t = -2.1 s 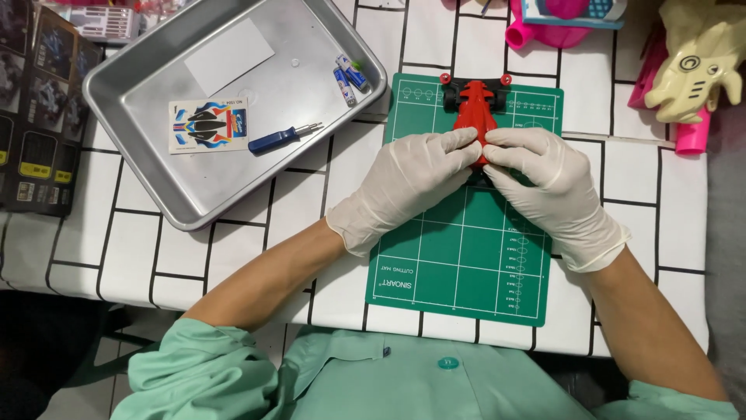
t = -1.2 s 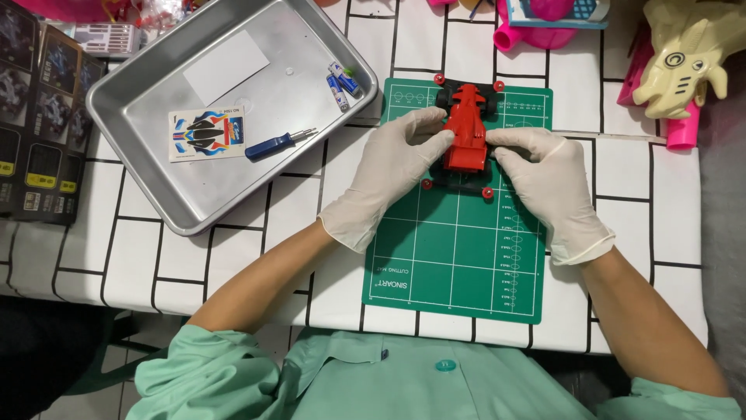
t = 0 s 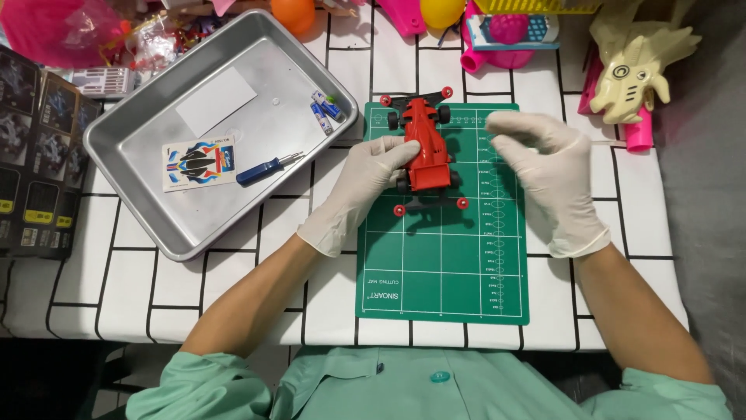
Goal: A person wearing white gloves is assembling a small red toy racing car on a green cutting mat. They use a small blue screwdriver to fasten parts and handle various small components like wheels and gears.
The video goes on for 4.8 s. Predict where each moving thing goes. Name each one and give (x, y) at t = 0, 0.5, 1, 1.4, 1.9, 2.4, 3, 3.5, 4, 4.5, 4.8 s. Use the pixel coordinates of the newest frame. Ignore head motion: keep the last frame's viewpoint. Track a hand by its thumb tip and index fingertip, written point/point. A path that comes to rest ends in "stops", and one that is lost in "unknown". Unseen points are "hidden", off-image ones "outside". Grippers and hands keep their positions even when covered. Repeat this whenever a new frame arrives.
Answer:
red toy racing car: (424, 147) (415, 140) (411, 142) (359, 96) (370, 110) (417, 152) (427, 162) (422, 164) stops
grey cardboard box base: hidden outside outside (550, 79) (436, 174) (433, 192) (431, 192) stops
left hand: (423, 145)/(420, 149) (406, 133)/(409, 143) (403, 135)/(407, 142) (348, 90)/(352, 93) (352, 110)/(363, 107) (417, 152)/(414, 147) (424, 162)/(409, 155) (412, 160)/(402, 153) (250, 115)/(254, 104) (212, 174)/(178, 144) (199, 168)/(171, 142)
right hand: (493, 140)/(493, 114) outside outside unknown

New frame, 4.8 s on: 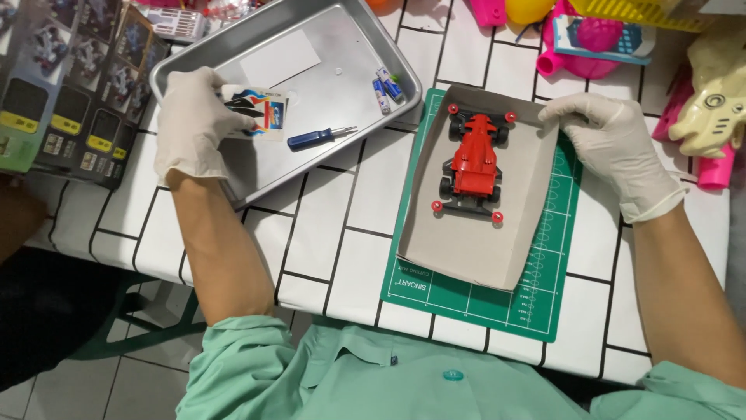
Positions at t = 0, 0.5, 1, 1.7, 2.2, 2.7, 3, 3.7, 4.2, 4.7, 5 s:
colorful sticker sheet: (249, 112) (346, 113) (468, 244) (468, 245) (456, 243) (456, 243) (456, 243) hidden hidden hidden hidden
printed race car box lid: (713, 7) (713, 7) (713, 7) (713, 7) (615, 35) (542, 57) (504, 71) (503, 161) (493, 186) (487, 194) (498, 181)
left hand: (251, 128)/(228, 98) (319, 100)/(317, 71) (439, 228)/(455, 221) (466, 230)/(466, 218) (428, 111)/(430, 92) (407, 96)/(388, 28) (403, 88)/(399, 49) (440, 148)/(458, 125) (436, 180)/(437, 135) (432, 184)/(437, 138) (440, 171)/(440, 122)
right hand: (575, 125)/(544, 120) (567, 119)/(540, 119) (563, 120)/(541, 120) (687, 31)/outside unknown

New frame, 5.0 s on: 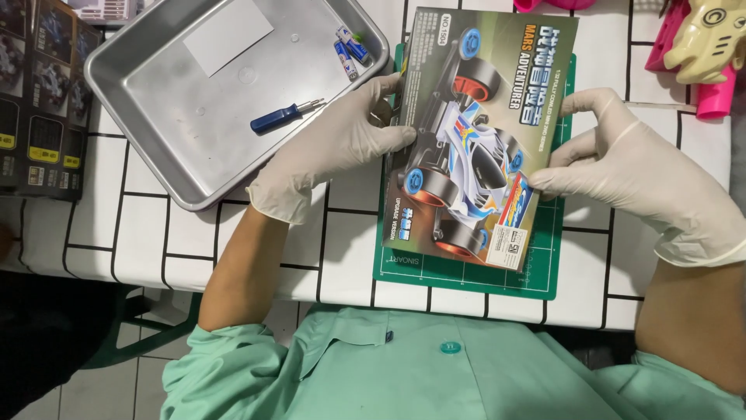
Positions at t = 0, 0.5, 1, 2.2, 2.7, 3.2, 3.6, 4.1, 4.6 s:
printed race car box lid: (480, 138) (478, 128) (487, 133) (487, 146) (490, 150) (485, 164) (483, 165) (477, 173) (478, 171)
left hand: (415, 134)/(411, 79) (428, 109)/(406, 66) (443, 92)/(399, 27) (451, 58)/(389, 69) (479, 61)/(447, 17) (556, 56)/(519, 57) (554, 62)/(514, 54) (544, 78)/(492, 59) (545, 71)/(515, 55)
right hand: (532, 180)/(551, 122) (538, 154)/(548, 95) (553, 158)/(546, 103) (553, 157)/(547, 136) (553, 158)/(553, 137) (547, 160)/(547, 137) (545, 162)/(548, 139) (539, 167)/(535, 146) (537, 164)/(532, 144)

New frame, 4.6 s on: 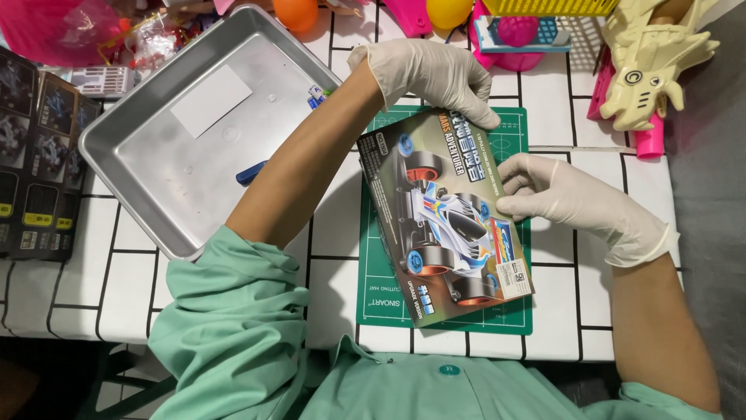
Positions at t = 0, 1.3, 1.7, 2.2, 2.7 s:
printed race car box lid: (446, 215) (440, 219) (439, 220) (439, 219) (432, 225)
left hand: (494, 128)/(467, 115) (490, 135)/(467, 125) (486, 134)/(456, 128) (473, 119)/(472, 76) (429, 230)/(400, 156)
right hand: (498, 206)/(493, 188) (477, 161)/(472, 143) (470, 157)/(459, 138) (467, 162)/(467, 138) (439, 200)/(444, 134)

